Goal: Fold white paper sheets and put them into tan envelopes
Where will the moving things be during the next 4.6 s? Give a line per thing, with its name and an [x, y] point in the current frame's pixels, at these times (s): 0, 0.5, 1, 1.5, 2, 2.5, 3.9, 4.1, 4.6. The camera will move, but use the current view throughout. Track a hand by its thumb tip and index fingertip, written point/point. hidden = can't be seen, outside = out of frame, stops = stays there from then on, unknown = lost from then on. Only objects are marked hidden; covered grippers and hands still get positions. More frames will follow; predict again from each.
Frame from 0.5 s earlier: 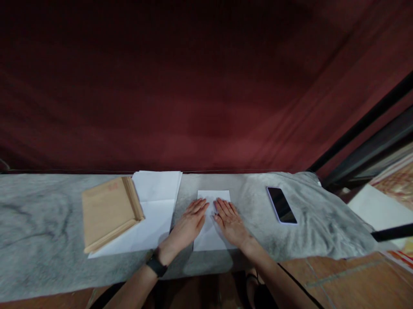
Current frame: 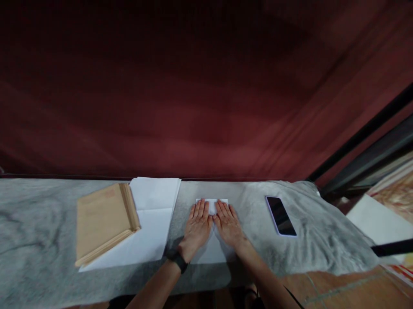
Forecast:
folded white paper sheet: [212, 229] [213, 230] [213, 228] [214, 229] [214, 228] [214, 218] [211, 221] stops
left hand: [208, 218]/[207, 204] [197, 218]/[196, 203] [205, 250]/[206, 229] [198, 265]/[204, 244] [194, 255]/[205, 240] [201, 228]/[201, 227] [192, 225]/[194, 211] [192, 225]/[195, 212] [194, 225]/[198, 217]
right hand: [216, 218]/[215, 205] [226, 218]/[229, 203] [219, 249]/[219, 228] [231, 248]/[229, 229] [243, 251]/[230, 230] [232, 228]/[229, 229] [228, 226]/[229, 227] [225, 226]/[224, 217] [206, 247]/[206, 227]

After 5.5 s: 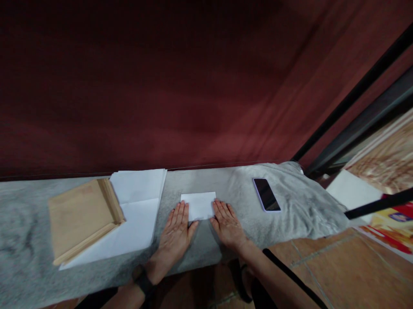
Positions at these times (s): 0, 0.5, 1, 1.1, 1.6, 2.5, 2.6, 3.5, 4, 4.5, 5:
folded white paper sheet: [199, 206] [198, 207] [198, 206] [198, 206] [198, 207] [200, 206] [200, 206] [195, 205] [210, 196] [201, 206] [203, 209]
left hand: [195, 224]/[188, 206] [198, 226]/[203, 207] [193, 220]/[188, 204] [191, 219]/[185, 204] [205, 224]/[208, 208] [188, 200]/[189, 193] [188, 199]/[189, 194] [188, 201]/[185, 202] [199, 206]/[196, 192] [188, 202]/[189, 189] [204, 213]/[204, 200]
right hand: [213, 220]/[213, 204] [202, 226]/[203, 209] [208, 224]/[212, 206] [210, 223]/[214, 206] [204, 217]/[204, 204] [213, 209]/[214, 196] [213, 209]/[214, 196] [207, 218]/[199, 205] [220, 199]/[216, 197] [217, 211]/[216, 209] [219, 211]/[217, 202]

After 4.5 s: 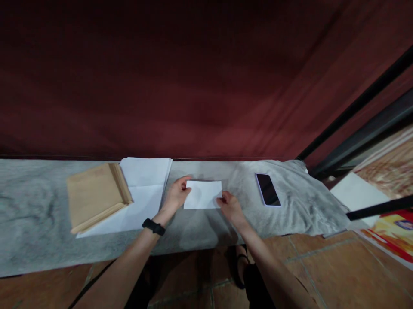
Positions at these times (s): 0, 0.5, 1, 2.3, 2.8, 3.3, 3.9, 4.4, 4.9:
left hand: [190, 190]/[192, 179] [205, 201]/[206, 190] [221, 224]/[215, 202] [200, 211]/[199, 196] [196, 210]/[189, 194] [201, 207]/[198, 192] [201, 201]/[202, 187] [198, 199]/[191, 186] [199, 219]/[204, 201]
right hand: [218, 201]/[217, 199] [219, 202]/[218, 193] [219, 202]/[220, 194] [206, 209]/[209, 194] [212, 207]/[217, 193] [212, 204]/[214, 191] [207, 200]/[211, 188] [213, 199]/[218, 187] [203, 218]/[205, 201]

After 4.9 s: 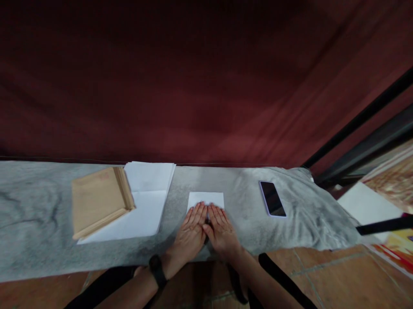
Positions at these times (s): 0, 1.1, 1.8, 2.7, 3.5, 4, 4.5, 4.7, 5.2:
folded white paper sheet: [206, 205] [206, 205] [206, 205] [207, 205] [206, 197] [207, 199] stops
left hand: [202, 227]/[207, 209] [205, 225]/[210, 206] [205, 208]/[205, 195] [202, 221]/[207, 206] [197, 193]/[196, 190] [193, 203]/[192, 187] [207, 213]/[207, 200] [209, 221]/[210, 203] [207, 222]/[198, 202]
right hand: [205, 227]/[208, 209] [207, 223]/[209, 207] [211, 208]/[214, 195] [228, 207]/[221, 196] [222, 199]/[217, 203] [222, 202]/[222, 198] [220, 203]/[219, 195] [209, 211]/[207, 200] [214, 219]/[218, 201]

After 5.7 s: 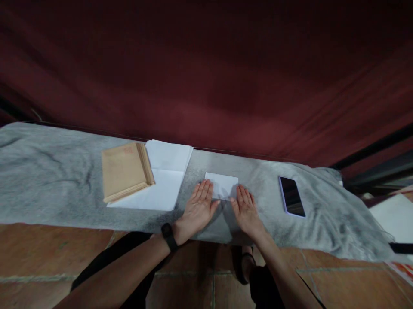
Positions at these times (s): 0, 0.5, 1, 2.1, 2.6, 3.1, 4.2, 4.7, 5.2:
folded white paper sheet: [221, 187] [221, 187] [220, 186] [220, 186] [220, 186] [221, 186] [223, 188] [237, 176] [221, 185]
left hand: [218, 202]/[214, 185] [221, 193]/[223, 181] [216, 187]/[212, 174] [217, 204]/[222, 189] [213, 200]/[207, 184] [218, 202]/[225, 186] [213, 178]/[206, 169] [219, 178]/[214, 171] unknown
right hand: [231, 201]/[237, 188] [222, 191]/[224, 181] [225, 189]/[230, 178] [219, 203]/[222, 189] [229, 203]/[235, 188] [221, 199]/[224, 184] [213, 205]/[223, 186] [243, 177]/[232, 177] [237, 189]/[238, 183]

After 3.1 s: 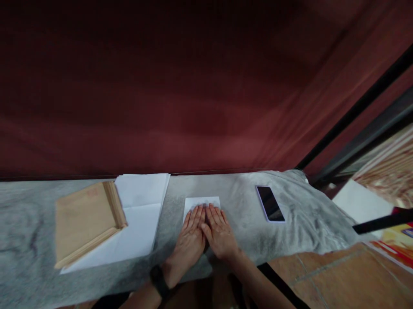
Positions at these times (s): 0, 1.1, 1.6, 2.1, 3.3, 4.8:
folded white paper sheet: [203, 211] [205, 212] [216, 197] [202, 209] stops
left hand: [202, 229]/[206, 210] [193, 205]/[186, 196] [199, 204]/[194, 196] unknown
right hand: [204, 226]/[205, 208] [198, 234]/[205, 210] [221, 198]/[211, 199] [219, 210]/[219, 203] [203, 221]/[203, 205] [201, 213]/[203, 201]

